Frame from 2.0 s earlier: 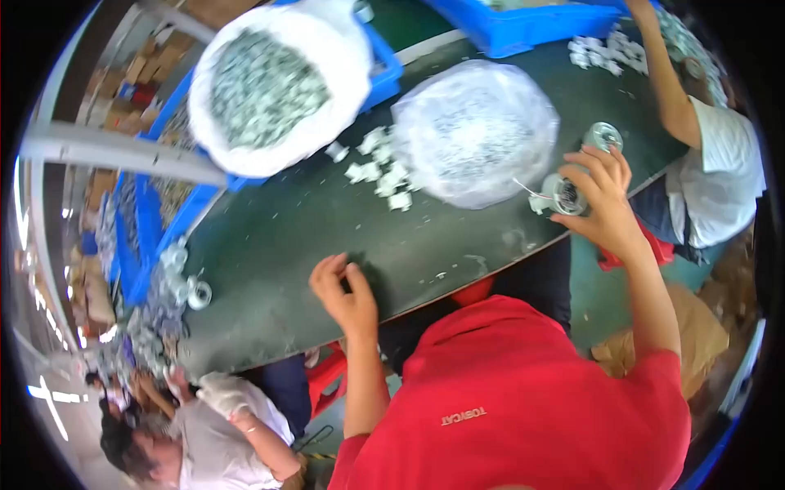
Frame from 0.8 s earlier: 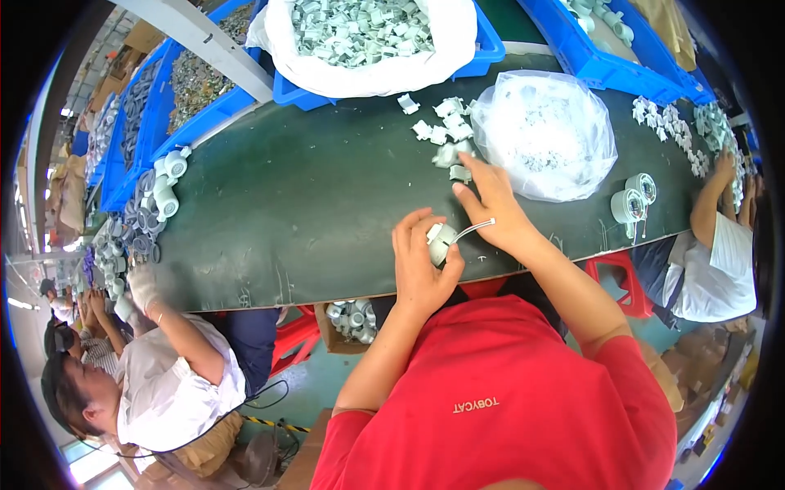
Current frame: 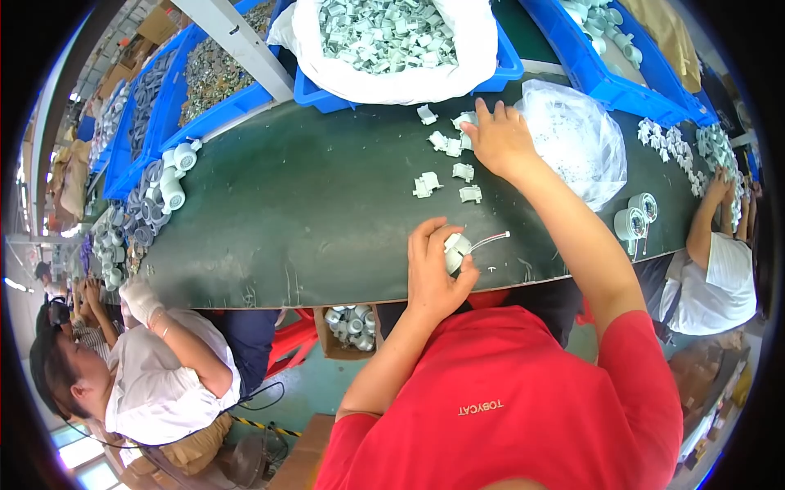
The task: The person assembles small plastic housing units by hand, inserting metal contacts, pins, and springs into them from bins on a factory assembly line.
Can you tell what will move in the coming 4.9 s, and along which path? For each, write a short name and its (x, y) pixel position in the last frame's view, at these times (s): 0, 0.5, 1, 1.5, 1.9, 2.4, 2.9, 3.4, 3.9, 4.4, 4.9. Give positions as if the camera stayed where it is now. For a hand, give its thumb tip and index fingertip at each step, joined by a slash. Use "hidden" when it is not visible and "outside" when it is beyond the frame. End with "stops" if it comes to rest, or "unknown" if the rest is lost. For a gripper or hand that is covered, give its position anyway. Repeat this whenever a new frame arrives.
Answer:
pale green round housing with wire: (456, 252) (456, 252) (459, 254) (498, 257) (488, 256) (493, 257) (482, 259) (479, 259) (474, 247) (478, 244) (477, 258)
small pale green plastic cover: hidden hidden (470, 204) (470, 204) (470, 204) (470, 204) (470, 204) (468, 201) (472, 248) (466, 245) (453, 244)
small pale green plastic cover: (464, 171) (461, 182) (463, 216) stops
small pale green plastic cover: (427, 114) (427, 115) (438, 170) stops
left hand: (463, 259)/(455, 229) (463, 259)/(455, 229) (463, 260)/(453, 232) (473, 264)/(463, 236) (462, 258)/(458, 242) (462, 256)/(461, 247) (455, 255)/(457, 253) (459, 244)/(464, 247) (449, 243)/(449, 232) (453, 253)/(456, 229) (445, 250)/(449, 234)
right hand: (466, 121)/(482, 99) (421, 128)/(420, 104) (496, 192)/(476, 176) (484, 254)/(476, 248) (483, 256)/(478, 248) (475, 253)/(472, 248) (486, 219)/(491, 203) (474, 212)/(461, 182) (478, 262)/(466, 234) (470, 262)/(465, 236) (466, 258)/(464, 236)

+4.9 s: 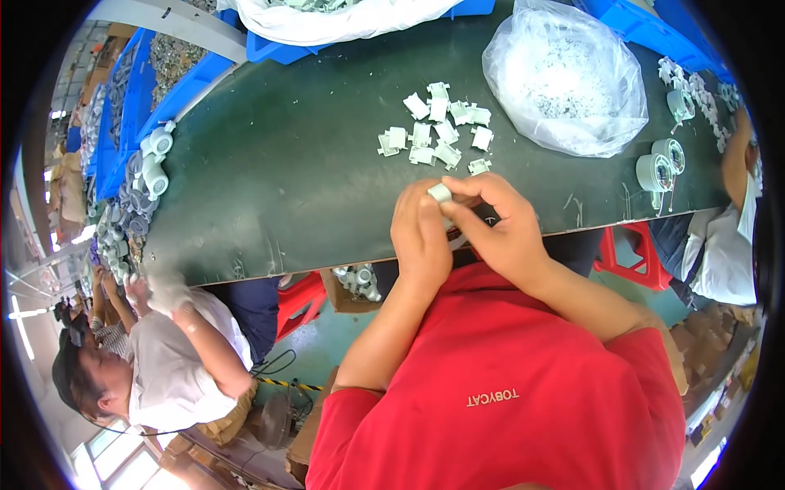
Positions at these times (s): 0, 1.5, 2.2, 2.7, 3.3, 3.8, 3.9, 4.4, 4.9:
pale green round housing with wire: (449, 220) (463, 214) (450, 221) (444, 220) (220, 178) (163, 156) stops
pale green round housing with wire: (654, 173) (654, 173) (654, 173) (654, 173) (650, 173) (595, 184) (544, 204) (450, 221) (446, 214)
small pale green plastic cover: (439, 192) (468, 202) (464, 209) (458, 206) (220, 154) hidden hidden hidden hidden
left hand: (431, 200)/(437, 180) (463, 215)/(460, 192) (460, 219)/(449, 197) (456, 216)/(450, 205) (285, 188)/(246, 181) (505, 221)/(502, 193) (535, 241)/(514, 173) (454, 237)/(448, 190) (450, 206)/(445, 186)
right hand: (456, 209)/(452, 183) (574, 92)/(577, 84) (470, 209)/(462, 200) (469, 202)/(463, 196) (642, 168)/(665, 154) (584, 203)/(608, 158) (541, 229)/(547, 180) (458, 233)/(444, 193) (473, 207)/(470, 201)

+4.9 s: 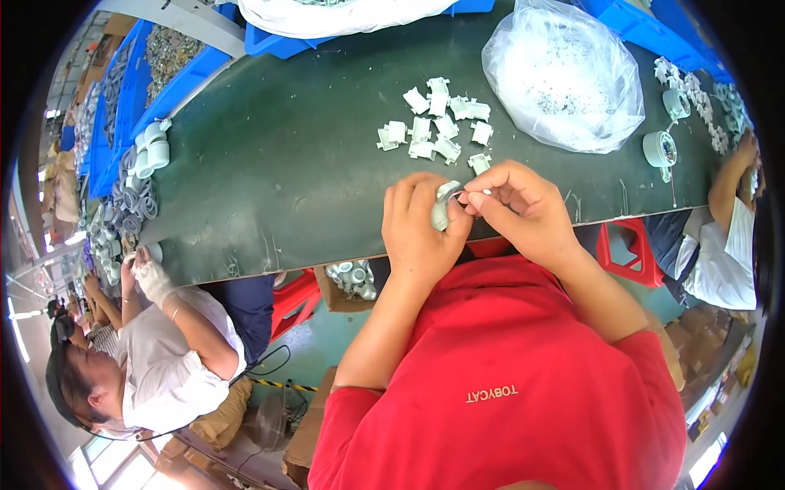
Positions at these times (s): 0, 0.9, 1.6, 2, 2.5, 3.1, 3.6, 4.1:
pale green round housing with wire: (446, 208) (444, 216) (454, 221) (446, 203) (454, 197) (460, 220) (481, 211) (468, 205)
small pale green plastic cover: (480, 163) (480, 163) (468, 180) (481, 189) (458, 191) (438, 190) (460, 204) (464, 196)
right hand: (474, 201)/(471, 195) (507, 168)/(513, 157) (478, 189)/(466, 164) (488, 204)/(476, 171) (464, 210)/(460, 186) (468, 196)/(463, 183) (557, 103)/(560, 98) (575, 96)/(576, 84)

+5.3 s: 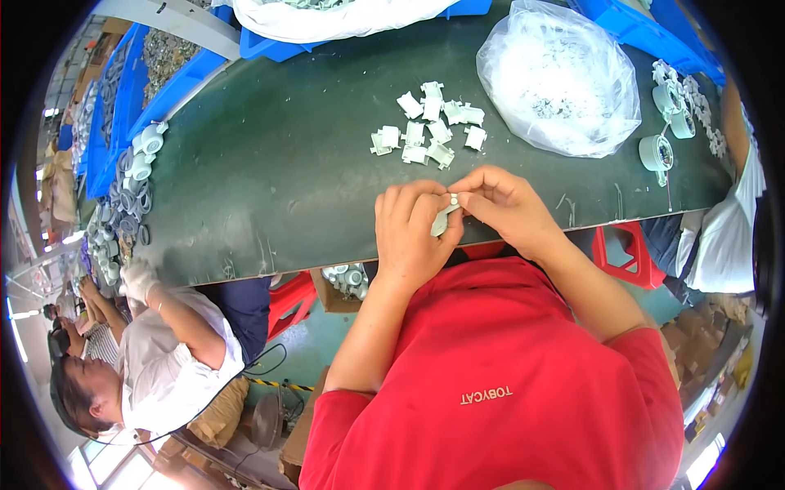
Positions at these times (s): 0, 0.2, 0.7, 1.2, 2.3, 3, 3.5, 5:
pale green round housing with wire: (443, 218) (428, 228) (150, 179) stops
pale green round housing with wire: (655, 153) (655, 153) (649, 155) (455, 212) (443, 219) (438, 227) (422, 216) (428, 206)
small pale green plastic cover: (451, 202) (432, 221) hidden hidden hidden hidden hidden hidden
small pale green plastic cover: (475, 138) (475, 138) (475, 138) (475, 138) (475, 138) (493, 165) (489, 172) (425, 191)
left hand: (450, 213)/(444, 199) (424, 234)/(422, 222) (370, 186)/(365, 165) (460, 238)/(456, 172) (447, 208)/(442, 195) (437, 199)/(437, 195) (418, 193)/(414, 186) (422, 201)/(423, 177)
right hand: (462, 198)/(453, 193) (462, 210)/(459, 206) (636, 151)/(661, 140) (491, 235)/(476, 206) (461, 206)/(457, 201) (501, 186)/(499, 175) (501, 179)/(487, 161) (433, 212)/(428, 181)

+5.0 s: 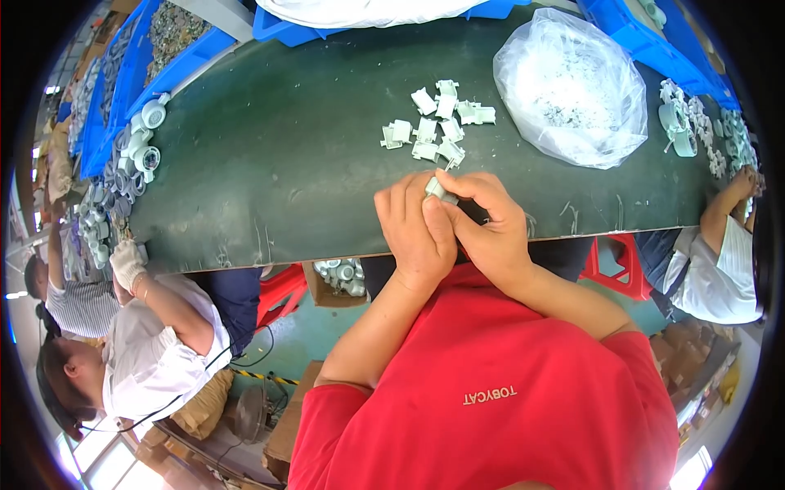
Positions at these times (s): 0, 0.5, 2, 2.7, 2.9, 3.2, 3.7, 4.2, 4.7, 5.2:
pale green round housing with wire: (439, 202) (433, 230) (444, 213) (444, 216) (441, 215) (445, 214) (209, 169) (158, 148) stops
pale green round housing with wire: (672, 116) (672, 116) (672, 116) (672, 116) (672, 116) (672, 116) (672, 116) (650, 139) (635, 171) (445, 207)
small pale green plastic cover: (438, 187) (424, 186) (454, 202) (455, 201) (452, 198) (457, 197) hidden hidden hidden hidden
left hand: (434, 197)/(435, 173) (412, 188)/(426, 183) (452, 213)/(451, 192) (451, 214)/(445, 193) (450, 209)/(444, 195) (454, 209)/(453, 196) (297, 192)/(251, 180) (346, 192)/(314, 171) (369, 199)/(369, 188) (454, 225)/(447, 170)
right hand: (443, 209)/(441, 177) (462, 197)/(453, 182) (542, 144)/(533, 134) (455, 202)/(451, 195) (463, 194)/(453, 186) (464, 192)/(452, 193) (657, 117)/(664, 112) (633, 142)/(661, 131) (612, 200)/(647, 149) (519, 194)/(530, 140)

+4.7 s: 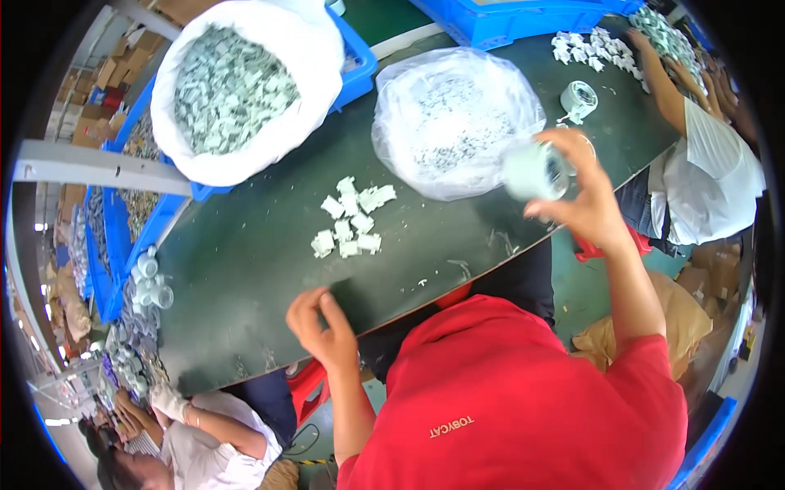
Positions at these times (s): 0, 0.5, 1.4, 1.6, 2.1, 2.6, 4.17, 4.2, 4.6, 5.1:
pale green round housing with wire: (535, 171) (380, 286) (386, 294) (387, 294) (378, 298) (388, 305) (392, 302) (395, 301) (410, 277) (406, 280)
small pale green plastic cover: (369, 244) (369, 244) (369, 244) (369, 244) (371, 235) (396, 264) (375, 268) (378, 267) (413, 265) (410, 268)
left hand: (326, 298)/(323, 290) (398, 295)/(369, 257) (374, 283)/(373, 270) (379, 280)/(375, 274) (368, 277)/(364, 273) (368, 273)/(381, 266) (373, 273)/(382, 262) (377, 273)/(385, 263) (415, 275)/(407, 260) (410, 278)/(405, 259)
right hand: (528, 210)/(539, 140) (434, 251)/(420, 203) (390, 275)/(388, 270) (389, 274)/(388, 271) (376, 243)/(365, 225) (409, 273)/(384, 254) (403, 266)/(397, 260) (404, 267)/(400, 261) (460, 170)/(460, 164) (454, 151)/(457, 147)

